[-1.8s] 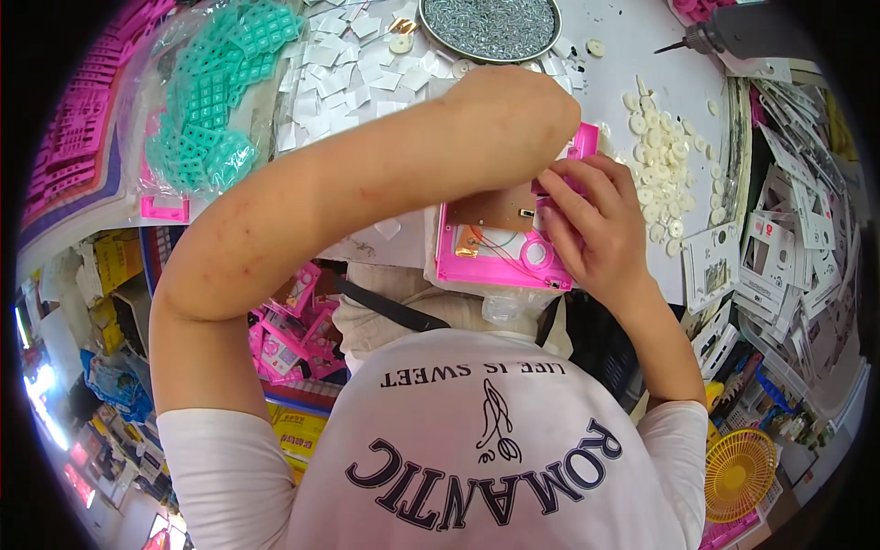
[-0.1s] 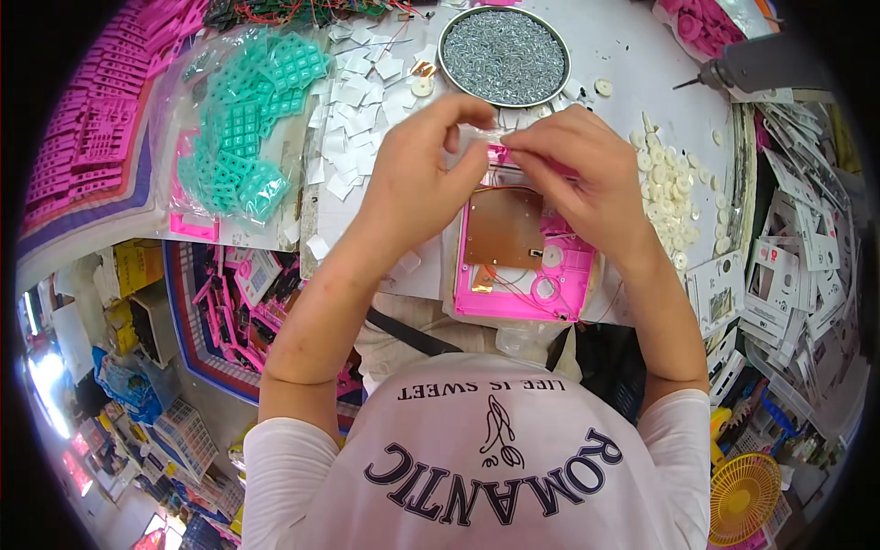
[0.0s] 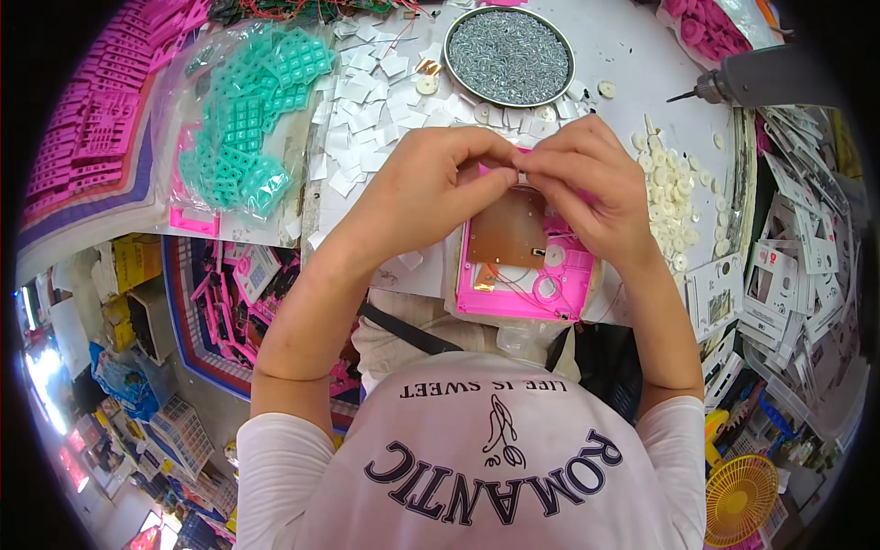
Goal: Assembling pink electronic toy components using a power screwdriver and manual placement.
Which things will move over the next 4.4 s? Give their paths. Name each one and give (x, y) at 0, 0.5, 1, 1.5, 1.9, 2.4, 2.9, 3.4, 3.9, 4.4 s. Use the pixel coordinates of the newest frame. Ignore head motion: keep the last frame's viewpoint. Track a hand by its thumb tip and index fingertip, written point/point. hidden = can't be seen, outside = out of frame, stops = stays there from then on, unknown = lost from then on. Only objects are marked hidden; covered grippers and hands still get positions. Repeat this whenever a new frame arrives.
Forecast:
black plastic module: hidden hidden hidden outside (580, 38) (557, 231) (548, 189) (548, 186) (557, 184) (541, 188)
left hand: (503, 176)/(511, 163) (508, 194)/(515, 182) (508, 208)/(517, 197) (494, 190)/(494, 181) (490, 177)/(489, 171) (507, 205)/(513, 196) (502, 194)/(507, 183) (511, 175)/(517, 165) (500, 205)/(518, 180) (519, 177)/(504, 170)
right hand: (533, 179)/(522, 160) (557, 224)/(542, 181) (550, 22)/outside outside (558, 263)/(535, 199) (562, 259)/(564, 205) (571, 230)/(577, 194) (571, 226)/(572, 196) (567, 227)/(568, 188) (558, 222)/(546, 182)

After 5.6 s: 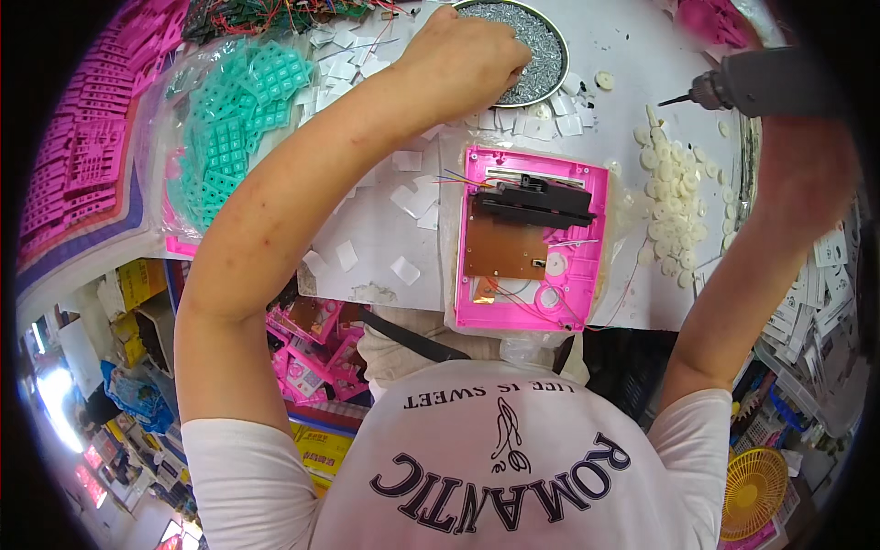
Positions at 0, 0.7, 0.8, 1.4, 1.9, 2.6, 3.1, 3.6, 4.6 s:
black plastic module: (535, 203) (535, 203) (535, 203) (543, 205) (540, 204) (543, 203) (541, 176) (537, 179) (553, 181)
gray power screwdriver: (777, 82) (772, 255) (775, 284) (770, 256) (732, 212) (806, 108) (806, 108) (806, 108) (756, 69)
left hand: (509, 68)/(497, 62) (532, 226)/(546, 216) (530, 243)/(545, 235) (520, 229)/(512, 181) (520, 228)/(513, 181) (517, 235)/(511, 191) (497, 232)/(478, 168) (503, 234)/(510, 178) (501, 76)/(490, 71)

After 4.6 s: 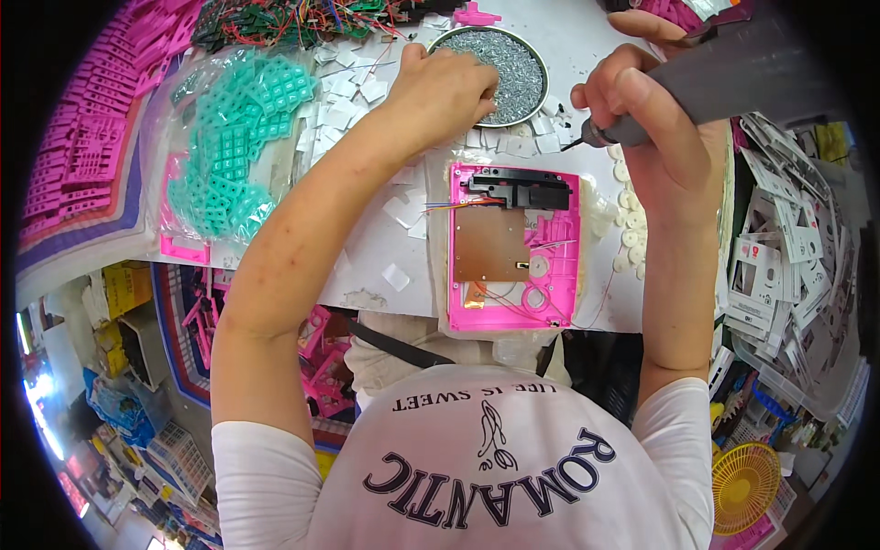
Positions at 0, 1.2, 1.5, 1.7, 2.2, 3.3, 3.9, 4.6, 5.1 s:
pink toy housing with brown circuit board: (513, 249) (513, 249) (513, 249) (516, 259) (248, 378) hidden hidden hidden hidden
black plastic module: (518, 190) (518, 190) (518, 190) (548, 199) (223, 347) hidden hidden hidden hidden
gray power screwdriver: (715, 82) (750, 199) (716, 159) (724, 136) hidden hidden hidden hidden hidden
round pink knob: hidden hidden hidden hidden hidden (520, 327) (535, 261) stops
left hand: (489, 98)/(480, 94) (543, 211)/(545, 187) (528, 213)/(532, 187) (531, 214)/(538, 185) (224, 375)/(210, 325) (506, 343)/(517, 325) (503, 337)/(525, 290) (140, 70)/(136, 73) (180, 84)/(168, 88)
right hand: (645, 86)/(613, 18) (684, 189)/(695, 115) (588, 146)/(605, 131) (577, 153)/(582, 126) (667, 46)/(675, 42) (535, 320)/(550, 310) (546, 261)/(555, 247) (626, 239)/(627, 232) (630, 253)/(634, 249)

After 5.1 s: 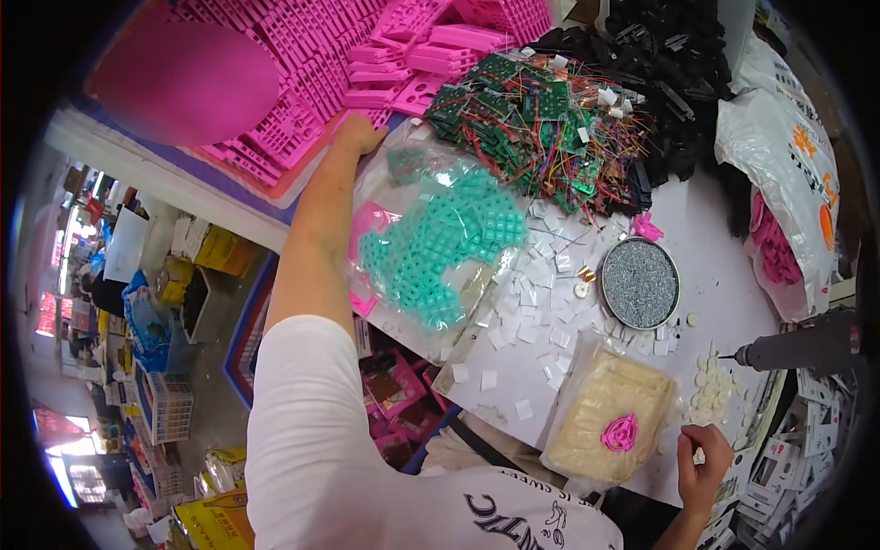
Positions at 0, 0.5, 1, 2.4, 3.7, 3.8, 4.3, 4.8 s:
pink toy housing with keypad grid: hidden (427, 183) (640, 396) (629, 410) (620, 407) (618, 407) (618, 376) (615, 387)
white printed faceplate: hidden hidden hidden (609, 406) (591, 417) (591, 418) (595, 382) (596, 386)
left hand: (375, 133)/(361, 128) (364, 268)/(355, 255) (577, 428)/(575, 365) (575, 417)/(572, 361) (576, 434)/(552, 334) (578, 435)/(552, 335) (583, 401)/(552, 311) (590, 394)/(560, 308)
right hand: (683, 438)/(686, 435) (663, 440)/(688, 409) (646, 430)/(647, 400) (645, 433)/(657, 387) (623, 458)/(644, 387) (618, 460)/(644, 388) (618, 438)/(631, 377) (584, 478)/(623, 398)

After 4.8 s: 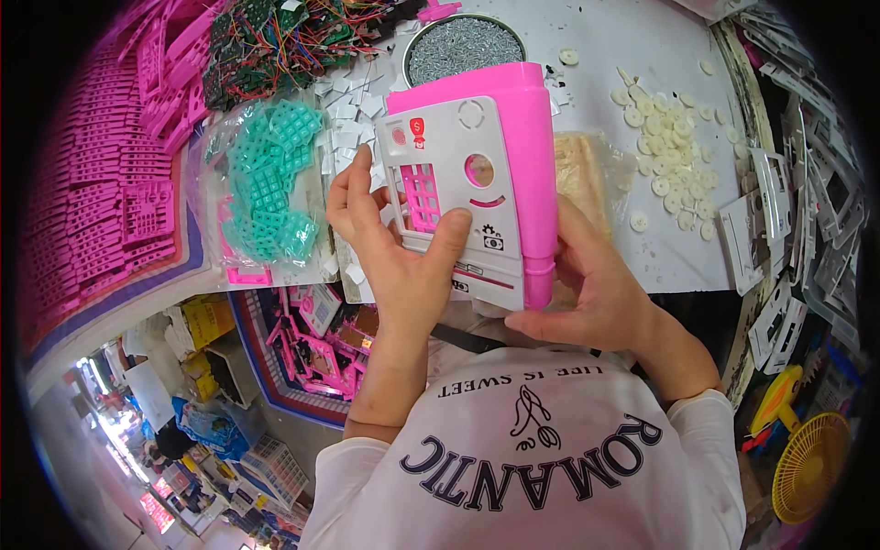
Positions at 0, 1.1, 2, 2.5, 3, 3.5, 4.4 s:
pink toy housing with keypad grid: (481, 186) (469, 190) (468, 176) (529, 192) (523, 179) (529, 235) (531, 221)
white printed faceplate: (452, 199) (439, 206) (444, 199) (500, 212) (505, 203) (517, 188) (513, 173)
left hand: (466, 211)/(358, 153) (510, 321)/(385, 160) (388, 194)/(385, 172) (390, 126)/(446, 141) (428, 208)/(444, 210) (458, 247)/(494, 227) (519, 291)/(536, 263)
right hand: (512, 319)/(503, 191) (507, 306)/(505, 191) (540, 289)/(539, 200) (573, 299)/(584, 231) (583, 273)/(587, 196) (597, 228)/(570, 186) (655, 231)/(656, 213)

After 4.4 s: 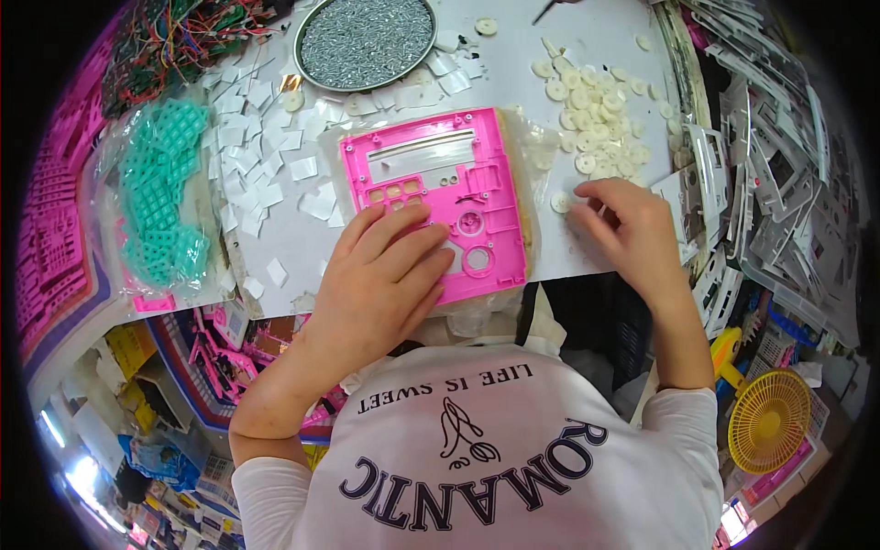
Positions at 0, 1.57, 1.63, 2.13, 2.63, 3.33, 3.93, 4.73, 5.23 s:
gray power screwdriver: (557, 4) (557, 4) (557, 4) (592, 1) (641, 1) (701, 299) (727, 287) (731, 283) (703, 238)
small white plastic disc: (561, 202) (469, 224) (469, 224) (477, 221) stops
left hand: (431, 288)/(447, 257) (367, 169)/(365, 159) (372, 110)/(365, 112) (368, 34)/(353, 36) (444, 193)/(428, 184) (483, 282)/(475, 272) (475, 302)/(474, 235) (462, 293)/(479, 236) (441, 272)/(464, 241)
right hand: (581, 211)/(582, 192) (487, 216)/(494, 210) (486, 219)/(492, 212) (600, 107)/(613, 91) (743, 31)/outside (635, 435)/(670, 330) (702, 376)/(730, 284) (707, 375)/(733, 276) (584, 283)/(585, 177)

